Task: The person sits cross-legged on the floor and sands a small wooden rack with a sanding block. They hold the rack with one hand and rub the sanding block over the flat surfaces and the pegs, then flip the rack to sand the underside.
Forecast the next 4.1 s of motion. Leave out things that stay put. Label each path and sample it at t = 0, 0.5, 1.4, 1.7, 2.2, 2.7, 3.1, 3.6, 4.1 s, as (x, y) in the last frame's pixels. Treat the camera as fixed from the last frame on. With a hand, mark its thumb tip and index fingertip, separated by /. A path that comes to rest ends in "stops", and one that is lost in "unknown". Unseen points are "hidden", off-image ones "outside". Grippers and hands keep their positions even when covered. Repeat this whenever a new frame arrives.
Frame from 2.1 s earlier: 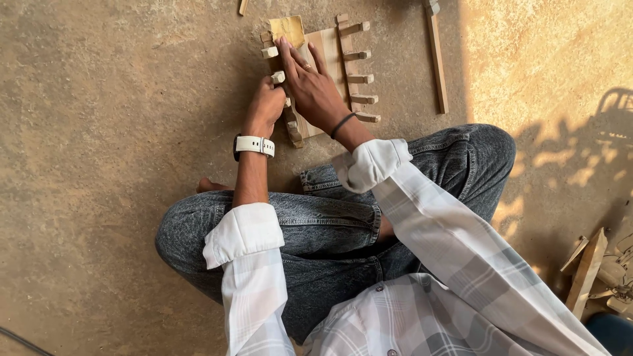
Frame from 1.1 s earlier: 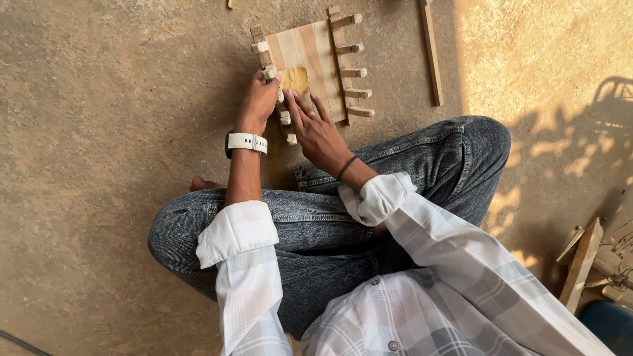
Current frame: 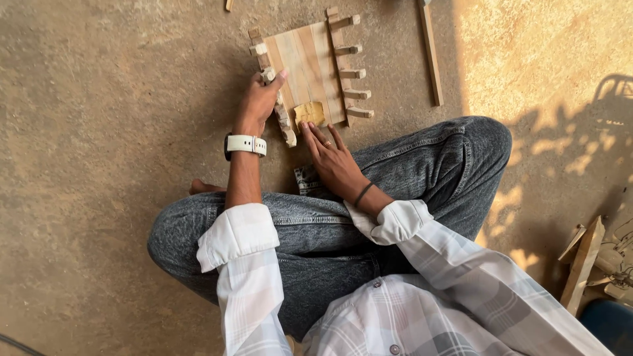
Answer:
yellow sandpaper piece: (310, 114) (287, 51) (307, 109) (296, 66) (306, 77) (311, 69) (319, 64) (330, 62) (335, 78)
left hand: (286, 73)/(266, 77) (291, 70)/(272, 68) (292, 77)/(249, 74) (292, 70)/(249, 72) (293, 73)/(263, 71) (295, 74)/(253, 75) (299, 74)/(252, 73) stops
right hand: (322, 152)/(303, 121) (296, 106)/(284, 71) (315, 152)/(300, 122) (305, 110)/(290, 74) (318, 126)/(298, 88) (325, 130)/(307, 92) (326, 123)/(314, 83) (335, 119)/(328, 76) (338, 124)/(331, 80)

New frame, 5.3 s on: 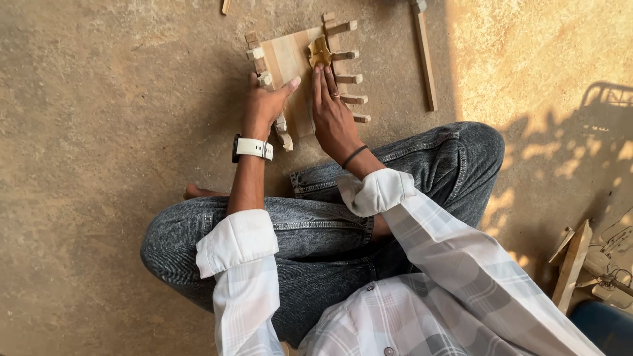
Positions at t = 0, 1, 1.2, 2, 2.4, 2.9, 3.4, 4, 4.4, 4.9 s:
yellow sandpaper piece: (318, 52) (309, 64) (296, 28) (297, 59) (295, 82) (304, 51) (308, 46) (294, 58) (304, 49) (291, 53)
left hand: (298, 79)/(264, 73) (296, 85)/(270, 76) (291, 89)/(258, 74) (282, 97)/(257, 77) (280, 95)/(253, 70) (279, 97)/(259, 74) (279, 94)/(252, 72) (279, 97)/(249, 72) (277, 94)/(265, 74) (279, 96)/(247, 68)
right hand: (327, 105)/(319, 63) (332, 118)/(308, 77) (317, 92)/(298, 50) (325, 113)/(300, 75) (321, 128)/(297, 96) (319, 115)/(300, 76) (317, 102)/(298, 64) (314, 97)/(294, 61) (313, 98)/(297, 61) (298, 94)/(292, 57)

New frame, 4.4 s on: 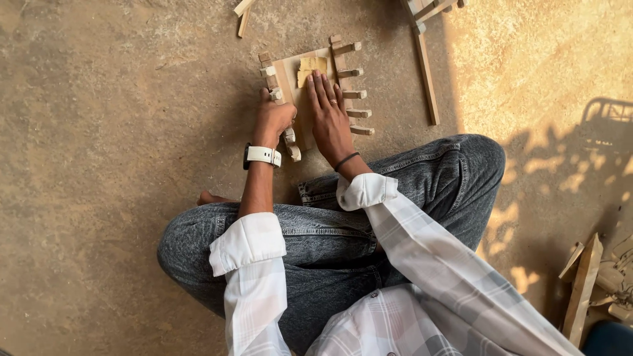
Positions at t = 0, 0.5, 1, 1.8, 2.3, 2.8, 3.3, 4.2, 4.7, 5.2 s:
yellow sandpaper piece: (312, 70) (300, 73) (291, 80) (290, 82) (277, 68) (265, 55) (260, 53) (271, 93) (282, 100) (306, 92)
small wooden rack with pegs: (312, 98) (310, 99) (309, 99) (306, 102) (296, 101) (290, 103) (285, 101) (288, 101) stops
left hand: (286, 112)/(275, 93) (288, 113)/(258, 88) (286, 111)/(269, 94) (288, 107)/(281, 95) (274, 118)/(253, 97) (266, 120)/(252, 97) (262, 119)/(259, 104) (266, 120)/(267, 120) (267, 117)/(269, 117) (271, 121)/(272, 127)
right hand: (320, 115)/(306, 81) (306, 111)/(301, 77) (305, 113)/(296, 80) (308, 110)/(295, 80) (286, 107)/(280, 71) (267, 105)/(261, 68) (259, 101)/(253, 65) (281, 148)/(267, 108) (282, 143)/(274, 107) (303, 131)/(299, 96)

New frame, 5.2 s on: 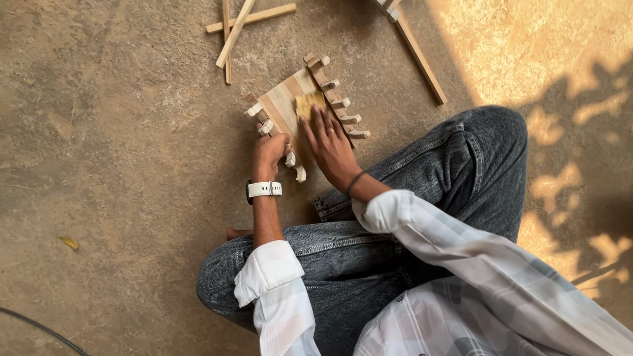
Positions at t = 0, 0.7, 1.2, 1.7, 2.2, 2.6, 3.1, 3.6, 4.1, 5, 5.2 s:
yellow sandpaper piece: (310, 106) (327, 124) (321, 131) (303, 124) (290, 104) (306, 118) (306, 119) (291, 77) (299, 90) (302, 91) (317, 144)
small wooden rack with pegs: (302, 116) (310, 110) (310, 111) (310, 109) (311, 110) (314, 111) (314, 110) stops
left hand: (287, 141)/(289, 145) (293, 131)/(296, 138) (292, 131)/(296, 133) (291, 131)/(296, 132) (288, 110)/(279, 121) (289, 109)/(266, 121) (289, 109)/(272, 116) (291, 109)/(282, 119) (293, 109)/(277, 116) stops
right hand: (317, 142)/(303, 112) (349, 155)/(320, 132) (342, 158)/(317, 135) (336, 156)/(303, 138) (323, 137)/(292, 118) (341, 145)/(304, 130) (340, 151)/(305, 130) (300, 118)/(297, 87) (305, 133)/(303, 100) (312, 131)/(302, 99) (339, 172)/(318, 145)

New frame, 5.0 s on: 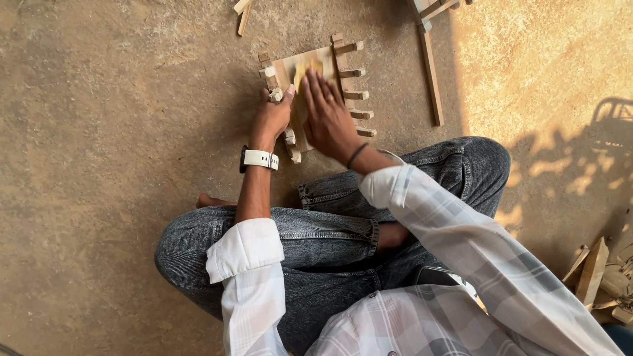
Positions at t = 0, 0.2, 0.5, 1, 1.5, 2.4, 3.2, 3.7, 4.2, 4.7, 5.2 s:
yellow sandpaper piece: (308, 72) (307, 131) (301, 113) (297, 111) (302, 121) (294, 111) (286, 117) (293, 116) (307, 102) (299, 124) (298, 124)
small wooden rack with pegs: (313, 97) (314, 98) (312, 96) (311, 94) (301, 100) (299, 100) (300, 100) (303, 102) (308, 99) stops
left hand: (291, 88)/(263, 89) (293, 88)/(263, 87) (289, 87)/(274, 93) (288, 71)/(258, 80) (271, 79)/(244, 92) (246, 64)/(241, 77) (246, 65)/(240, 82) (253, 64)/(248, 82) (261, 60)/(255, 76) (260, 59)/(256, 70) (267, 62)/(260, 74)
right hand: (307, 116)/(306, 80) (321, 164)/(307, 132) (321, 142)/(302, 110) (315, 145)/(298, 119) (310, 164)/(299, 131) (295, 162)/(287, 129) (287, 161)/(283, 126) (295, 145)/(290, 113) (304, 147)/(298, 111) (301, 158)/(290, 125) (306, 155)/(296, 120)

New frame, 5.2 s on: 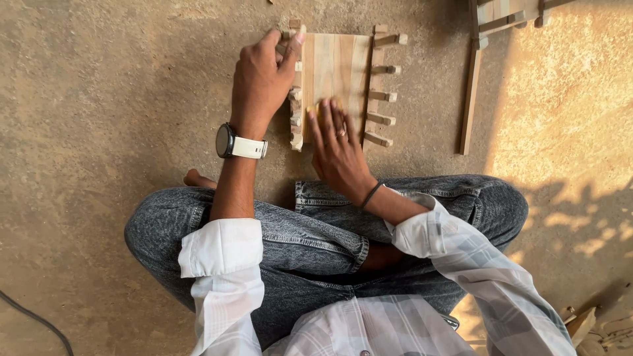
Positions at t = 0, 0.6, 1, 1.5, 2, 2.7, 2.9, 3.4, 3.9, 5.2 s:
yellow sandpaper piece: (318, 110) (332, 99) (324, 112) (326, 93) (314, 113) (310, 114) (327, 93) (316, 103) (325, 94) (346, 108)
small wooden rack with pegs: (335, 86) (337, 88) (338, 85) (333, 83) (332, 85) (329, 87) (329, 86) (329, 87) (332, 86) (348, 83)
left hand: (300, 37)/(290, 48) (299, 41)/(288, 62) (303, 38)/(295, 55) (300, 35)/(287, 54) (294, 36)/(282, 51) (290, 37)/(276, 58) (288, 40)/(276, 60) (292, 40)/(281, 43) (314, 64)/(276, 8) (322, 51)/(299, 14)
right hand: (319, 145)/(317, 106) (317, 139)/(320, 103) (319, 144)/(315, 107) (316, 137)/(316, 99) (314, 141)/(313, 104) (305, 145)/(303, 108) (311, 137)/(310, 101) (308, 138)/(307, 101) (312, 129)/(319, 91) (334, 139)/(351, 102)

